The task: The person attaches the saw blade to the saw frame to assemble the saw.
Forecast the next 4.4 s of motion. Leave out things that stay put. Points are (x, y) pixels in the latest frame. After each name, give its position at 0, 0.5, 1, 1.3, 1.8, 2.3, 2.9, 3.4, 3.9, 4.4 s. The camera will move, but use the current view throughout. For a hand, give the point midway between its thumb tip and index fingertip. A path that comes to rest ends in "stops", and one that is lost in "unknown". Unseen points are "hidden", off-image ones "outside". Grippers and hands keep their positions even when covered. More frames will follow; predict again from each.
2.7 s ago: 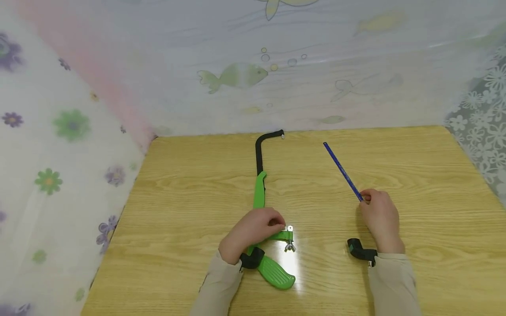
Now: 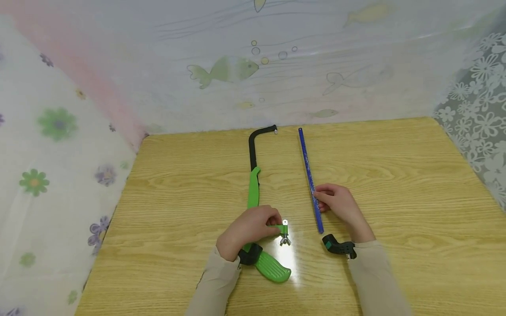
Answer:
blue hacksaw blade: (311, 180) (306, 174) (302, 170) (293, 172) (287, 175) stops
right hand: (311, 192) (306, 185) (300, 179) (292, 182) (287, 183) (286, 182) (286, 184) stops

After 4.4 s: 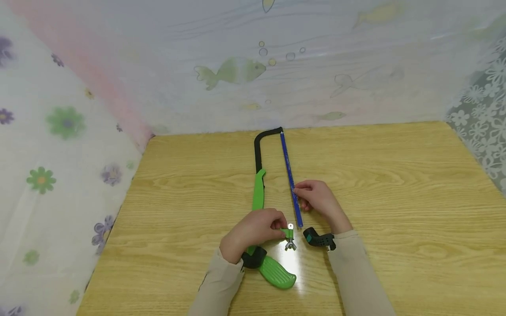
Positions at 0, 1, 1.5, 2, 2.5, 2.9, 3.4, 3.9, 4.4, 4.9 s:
right hand: (291, 189) (287, 191) (287, 191) (287, 192) (287, 192) (287, 192) (289, 192) (289, 191) (293, 206) (299, 229)

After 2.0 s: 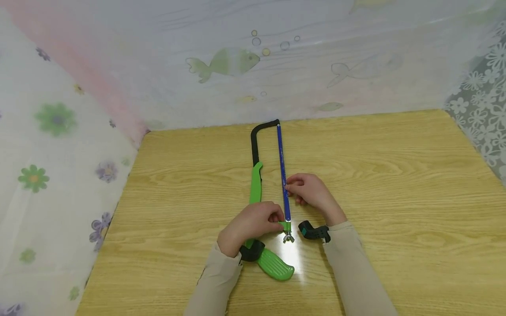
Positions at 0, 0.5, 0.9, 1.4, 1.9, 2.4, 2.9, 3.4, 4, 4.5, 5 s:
right hand: (284, 185) (283, 185) (284, 185) (286, 186) (286, 184) (290, 200) (296, 222) (291, 231) (289, 237) stops

